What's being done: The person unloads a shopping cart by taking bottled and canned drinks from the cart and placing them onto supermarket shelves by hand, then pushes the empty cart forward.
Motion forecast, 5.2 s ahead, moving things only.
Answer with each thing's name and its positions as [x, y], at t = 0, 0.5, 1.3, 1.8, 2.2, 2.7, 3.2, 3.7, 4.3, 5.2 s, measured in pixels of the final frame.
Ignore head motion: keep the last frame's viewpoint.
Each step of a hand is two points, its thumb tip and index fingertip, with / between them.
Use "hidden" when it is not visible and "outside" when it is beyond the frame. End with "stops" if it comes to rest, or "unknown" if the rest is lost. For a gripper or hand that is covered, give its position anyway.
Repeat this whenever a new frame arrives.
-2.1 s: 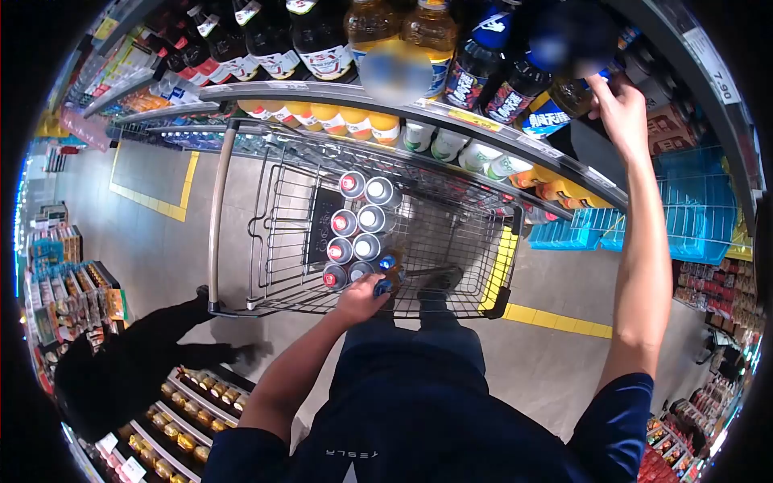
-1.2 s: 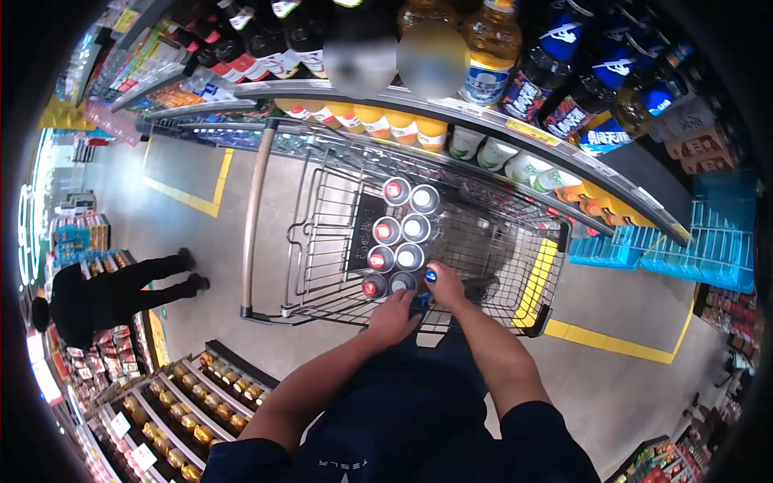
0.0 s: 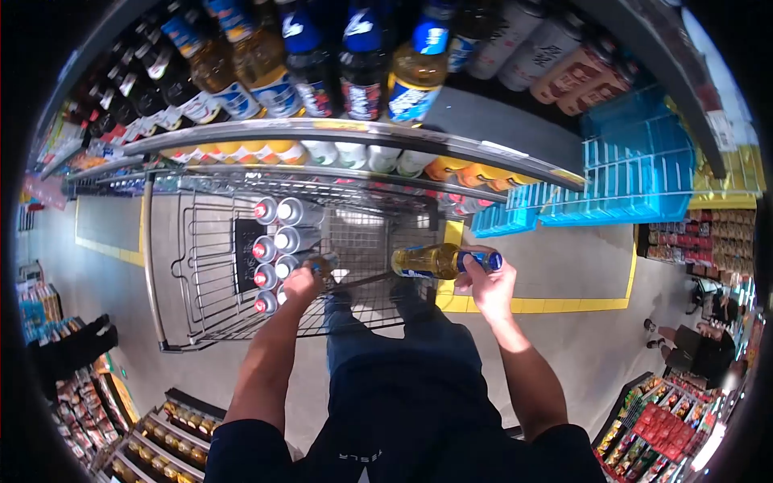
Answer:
golden beer bottle with blue label: [441, 261] [584, 204] [481, 67] [468, 58] stops
golden beer bottle with blue label: [316, 268] [320, 268] hidden hidden hidden [315, 269] [309, 272] [363, 264] [474, 251] [533, 201]
left hand: [319, 273]/[307, 263] [319, 277]/[303, 251] [476, 182]/[485, 124] [478, 155]/[475, 103] [477, 161]/[477, 114] [329, 320]/[323, 304] [309, 334]/[302, 317] [321, 295]/[303, 274] [416, 299]/[406, 239] [460, 222]/[445, 169]
right hand: [468, 257]/[467, 251] [663, 233]/[652, 214] [489, 13]/[513, 5] [472, 6]/[484, 4] [467, 8]/outside [452, 123]/[455, 119] [305, 280]/[305, 265] [405, 246]/[403, 244] [553, 219]/[531, 219] [615, 197]/[604, 198]

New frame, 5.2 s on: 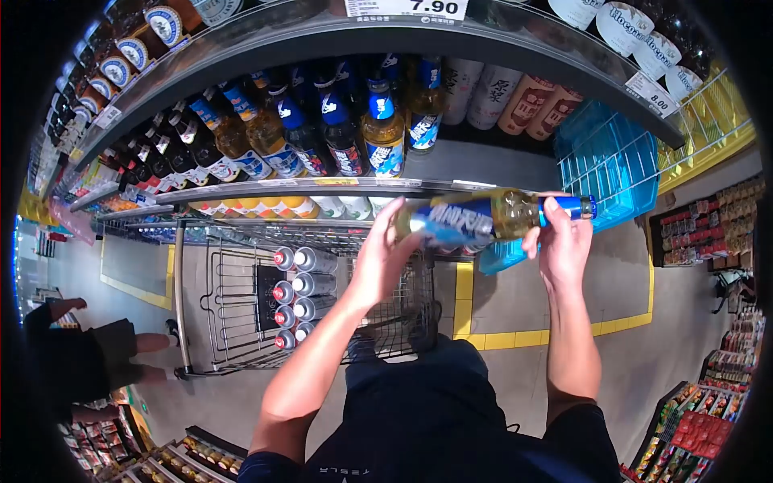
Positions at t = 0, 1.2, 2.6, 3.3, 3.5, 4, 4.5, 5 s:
golden beer bottle with blue label: [481, 220] [426, 135] stops
wire shopping cart: [314, 293] [314, 293] [315, 296] [349, 316] [367, 311] [390, 303] stops
left hand: [422, 247]/[408, 207] [459, 234]/[435, 180] [195, 349]/[184, 351] [220, 372]/[213, 374] [234, 377]/[227, 379] [254, 371]/[245, 376] [255, 367]/[250, 366] [260, 372]/[243, 371]
right hand: [547, 198]/[541, 202] [416, 112]/[438, 104] [428, 331]/[437, 329] [475, 353]/[478, 357] [484, 358]/[489, 355] [498, 346]/[508, 340] [504, 345]/[514, 337] [515, 342]/[525, 336]

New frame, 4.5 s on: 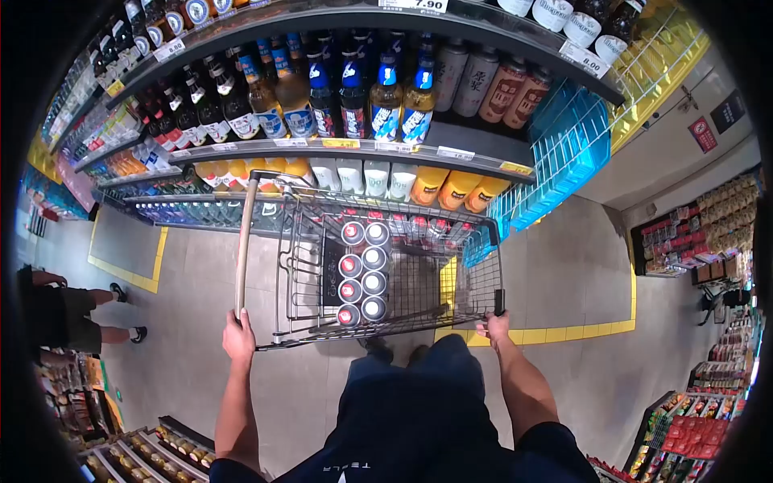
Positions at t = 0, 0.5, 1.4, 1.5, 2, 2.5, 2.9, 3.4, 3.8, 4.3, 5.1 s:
large silver beer can: [377, 234] [377, 234] [375, 233] [373, 231] [429, 229] [495, 239] [503, 222] [496, 206] [493, 175] [474, 99] [454, 96]
left hand: [243, 311]/[238, 314] [247, 317]/[230, 316] [360, 331]/[351, 322] [355, 333]/[347, 324] [383, 316]/[373, 305] [440, 244]/[455, 251] [441, 229]/[474, 245] [432, 230]/[463, 233] [430, 178]/[451, 189] [490, 157]/[473, 134] [474, 157]/[467, 124]
right hand: [487, 314]/[496, 308] [498, 312]/[507, 307] [372, 235]/[369, 229] [368, 235]/[368, 232] [439, 232]/[444, 219] [541, 227]/[540, 208] [544, 188]/[546, 181] [532, 169]/[535, 146] [520, 159]/[524, 144] [479, 88]/[498, 75] [450, 83]/[463, 64]

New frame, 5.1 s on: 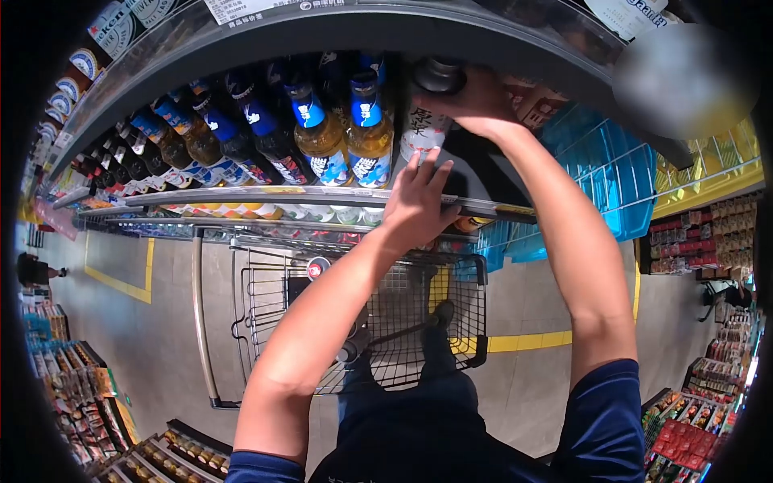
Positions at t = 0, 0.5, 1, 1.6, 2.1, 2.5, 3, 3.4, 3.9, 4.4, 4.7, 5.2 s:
large silver beer can: [345, 298] [345, 298] [345, 298] [350, 295] [456, 295] [498, 259] [509, 158] [490, 129] [474, 113] [471, 117] [473, 108] [473, 108]
left hand: [454, 209]/[447, 160] [457, 197]/[446, 149] [418, 297]/[419, 285] [342, 386]/[334, 372] [384, 305]/[395, 299] [428, 261]/[469, 272] [444, 196]/[449, 193] [508, 203]/[499, 154] [499, 189]/[481, 138] [471, 246]/[463, 207] [379, 376]/[374, 359] [337, 392]/[330, 378]
right hand: [416, 103]/[440, 66] [417, 95]/[435, 54] [426, 219]/[432, 213] [344, 308]/[348, 293] [503, 305]/[515, 282] [570, 214]/[576, 217] [572, 141]/[575, 132] [499, 93]/[512, 71] [471, 70]/[481, 47] [490, 77]/[507, 68] [386, 310]/[394, 299] [339, 331]/[338, 328]

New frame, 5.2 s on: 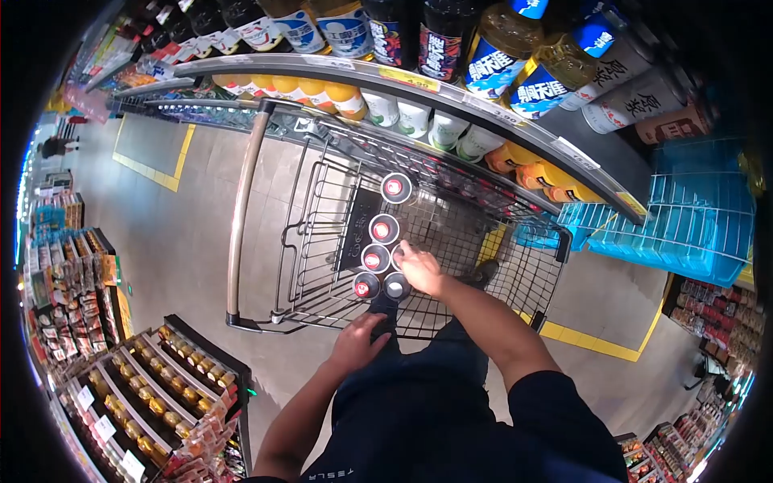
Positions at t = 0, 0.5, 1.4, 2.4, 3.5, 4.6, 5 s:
large silver beer can: [403, 256] [534, 279] [661, 151] [606, 101] stops
large silver beer can: [396, 286] [396, 286] hidden hidden [398, 285] [615, 311] [643, 289]
left hand: [388, 336]/[383, 317] [451, 283]/[442, 270] [629, 171]/[605, 146] [618, 173]/[572, 129] [398, 339]/[392, 316] [558, 250]/[583, 274] [592, 287]/[595, 238]
right hand: [403, 263]/[402, 259] [573, 299]/[585, 279] [720, 188]/[727, 166] [654, 83]/[643, 57] [391, 296]/[394, 283] [685, 377]/[688, 373] [714, 311]/[717, 291]

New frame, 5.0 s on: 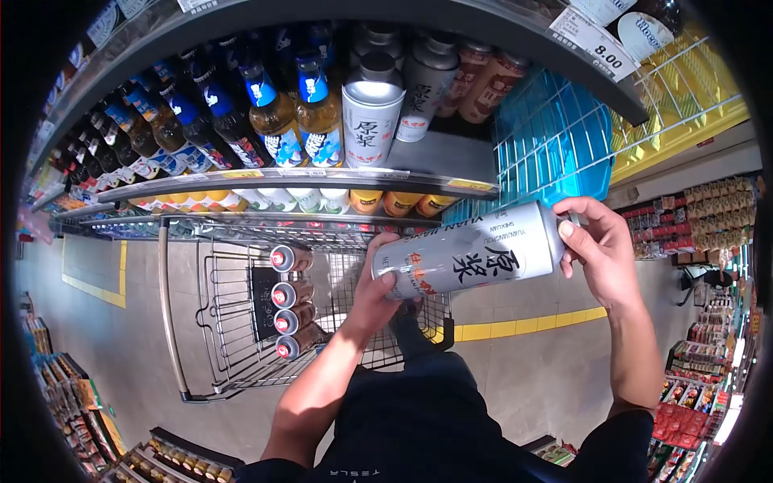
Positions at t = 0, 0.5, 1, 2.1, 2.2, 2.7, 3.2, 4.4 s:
large silver beer can: [471, 255] [477, 143] [423, 126] stops
large red and tan beer can: [290, 258] [290, 258] [290, 258] [283, 258] [286, 259] [310, 270] [423, 264] [468, 114]
left hand: [387, 277]/[398, 235] [456, 183]/[430, 165] [438, 178]/[404, 159] [292, 373]/[281, 357] [288, 378]/[278, 362] [298, 371]/[287, 357] [352, 260]/[374, 248] [407, 343]/[399, 325]
right hand: [559, 230]/[558, 209] [521, 144]/[523, 122] [432, 93]/[429, 75] [282, 279]/[275, 258] [277, 268]/[273, 255] [311, 270]/[316, 258] [485, 241]/[498, 240] [495, 66]/[506, 54]

